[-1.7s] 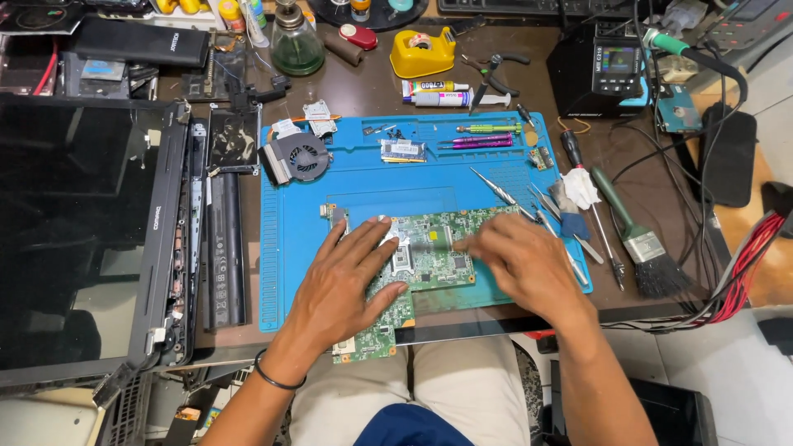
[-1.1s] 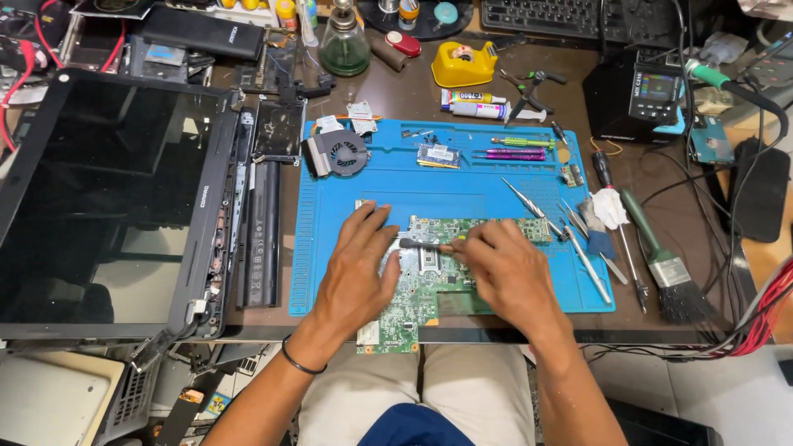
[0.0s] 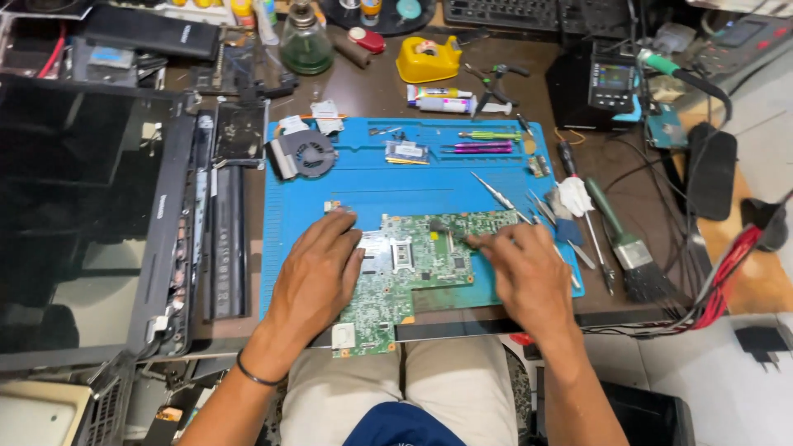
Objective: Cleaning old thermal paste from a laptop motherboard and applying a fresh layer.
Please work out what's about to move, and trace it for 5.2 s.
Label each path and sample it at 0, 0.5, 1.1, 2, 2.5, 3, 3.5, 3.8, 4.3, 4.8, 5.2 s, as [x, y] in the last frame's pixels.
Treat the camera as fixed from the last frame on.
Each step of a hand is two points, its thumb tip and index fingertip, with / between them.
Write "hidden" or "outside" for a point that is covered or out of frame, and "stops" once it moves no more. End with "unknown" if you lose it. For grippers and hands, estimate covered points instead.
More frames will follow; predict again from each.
green laptop motherboard: [406, 265] [410, 262] [405, 260] [374, 269] stops
brown toothbrush: [477, 240] [523, 246] [555, 240] [467, 254] [489, 233] [513, 247] [517, 249] [527, 248] [484, 243] [523, 249] [508, 255]
left hand: [365, 249]/[360, 233] [423, 293]/[391, 230] [421, 296]/[421, 219] [417, 295]/[407, 229] stops
right hand: [482, 252]/[481, 253] [528, 256]/[526, 255] [558, 250]/[559, 243] [485, 265]/[468, 259] [499, 257]/[478, 246] [524, 266]/[507, 254] [526, 265]/[511, 256] [526, 258]/[516, 240] [484, 256]/[475, 233] [529, 266]/[521, 240] [517, 282]/[507, 250]

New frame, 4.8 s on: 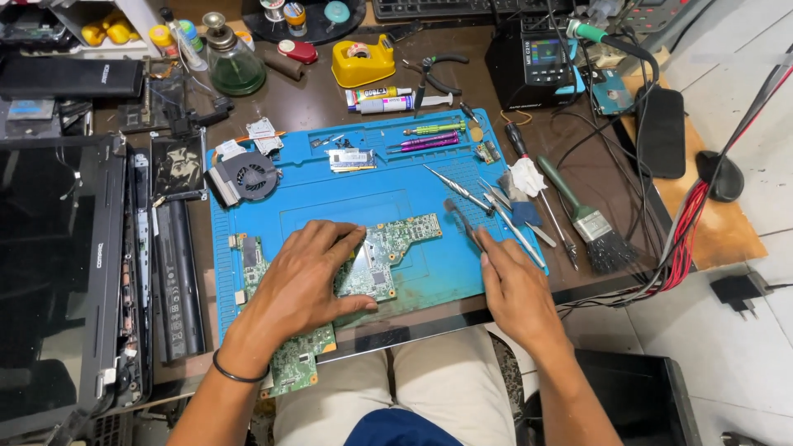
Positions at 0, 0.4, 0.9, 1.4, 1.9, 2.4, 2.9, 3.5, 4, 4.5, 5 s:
brown toothbrush: [478, 240] [465, 248] [472, 261] [466, 248] [475, 259] [470, 249] [475, 258] [477, 253] [449, 242] [439, 272] [443, 279]
right hand: [485, 257]/[476, 231] [478, 274]/[465, 243] [484, 286]/[472, 250] [482, 273]/[465, 241] [490, 281]/[473, 252] [483, 275]/[466, 243] [490, 283]/[473, 244] [492, 276]/[474, 238] [461, 270]/[442, 235] [462, 293]/[441, 255] [477, 305]/[448, 264]

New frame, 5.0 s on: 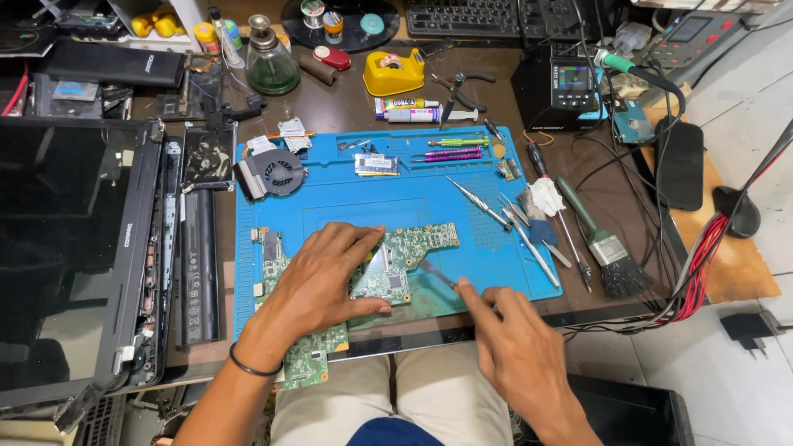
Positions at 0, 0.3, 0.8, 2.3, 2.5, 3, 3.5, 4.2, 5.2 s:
green laptop motherboard: [344, 285] [345, 285] [344, 283] [339, 287] [341, 287] [338, 287] [332, 300] [334, 300] [338, 297]
brown toothbrush: [460, 289] [478, 255] [478, 264] [464, 256] [416, 262] [423, 246] [450, 283] [465, 271] [436, 304]
left hand: [388, 312]/[383, 228] [388, 312]/[382, 234] [388, 311]/[383, 226] [357, 322]/[345, 235] [359, 316]/[344, 230] [354, 318]/[338, 231] [347, 340]/[329, 242] [344, 334]/[348, 266] [352, 326]/[340, 249]
right hand: [491, 317]/[466, 274] [496, 281]/[475, 249] [502, 295]/[479, 256] [471, 274]/[462, 247] [421, 278]/[413, 255] [429, 269]/[413, 254] [464, 297]/[446, 275] [464, 287]/[466, 252] [446, 315]/[435, 305]

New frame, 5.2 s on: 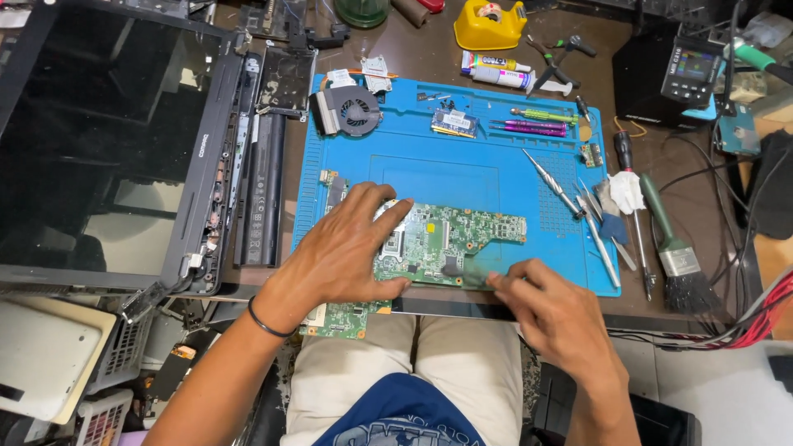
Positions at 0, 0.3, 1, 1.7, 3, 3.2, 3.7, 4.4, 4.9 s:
brown toothbrush: [494, 280] [504, 268] [504, 259] [511, 263] [499, 264] [511, 261] [504, 261] [504, 260] [499, 270]
left hand: [404, 283]/[407, 205] [404, 283]/[409, 204] [401, 283]/[421, 208] stops
right hand: [503, 292]/[492, 280] [508, 284]/[497, 272] [526, 267]/[502, 253] [522, 271]/[505, 260] [513, 272]/[497, 260] [523, 271]/[507, 258] [518, 264]/[501, 262] [529, 263]/[503, 260] [522, 268]/[498, 269]

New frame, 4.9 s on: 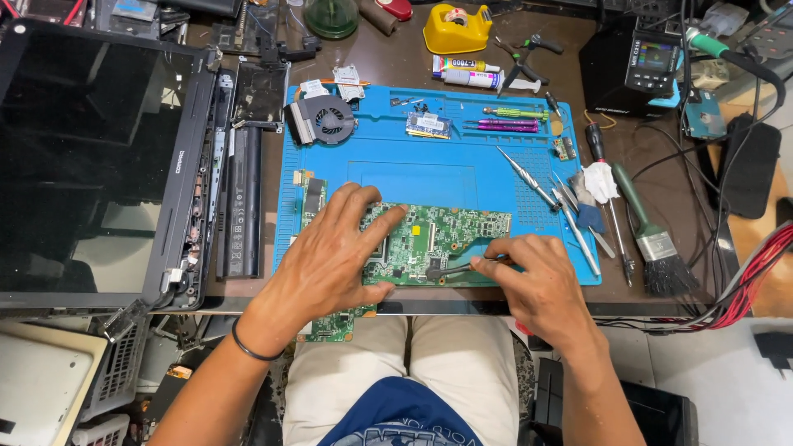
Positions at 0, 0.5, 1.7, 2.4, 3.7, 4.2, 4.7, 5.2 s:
green laptop motherboard: [379, 255] [380, 256] [379, 259] [380, 256] [416, 217] [412, 234] stops
brown toothbrush: [478, 265] [482, 267] [553, 222] [532, 225] [574, 209] [562, 212] [556, 213] [551, 213]
left hand: [385, 287]/[399, 211] [385, 286]/[400, 210] [392, 284]/[391, 209] [284, 331]/[324, 284] [359, 159]/[349, 132] [345, 188]/[329, 194] [345, 187]/[340, 165] [343, 178]/[338, 182]
right hand: [500, 262]/[477, 264] [496, 267]/[479, 268] [559, 237]/[552, 219] [541, 237]/[541, 219] [578, 232]/[583, 206] [571, 234]/[573, 207] [567, 235]/[566, 211] [562, 235]/[560, 210]

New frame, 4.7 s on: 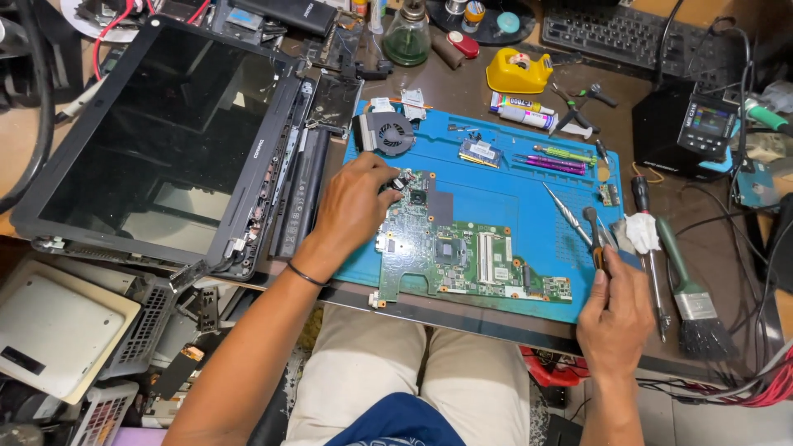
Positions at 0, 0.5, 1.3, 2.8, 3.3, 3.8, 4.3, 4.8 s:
brown toothbrush: [597, 251] [591, 252] [518, 234] [555, 231] stops
green-handled paintbrush: [693, 294] [693, 294] [693, 294] [695, 284] [712, 302] [536, 232] [436, 201] [426, 193]
left hand: [397, 194]/[396, 174] [396, 186]/[391, 189] [374, 188]/[394, 190] [401, 224]/[396, 190] [395, 257]/[391, 212] [401, 268]/[395, 219] [392, 263]/[386, 204] [369, 254]/[377, 193]
right hand: [607, 274]/[609, 250] [601, 274]/[602, 249] [545, 252]/[514, 233] [665, 253]/[679, 246] [699, 304]/[717, 290] [521, 234]/[543, 221] [423, 213]/[425, 192] [421, 201]/[406, 179]

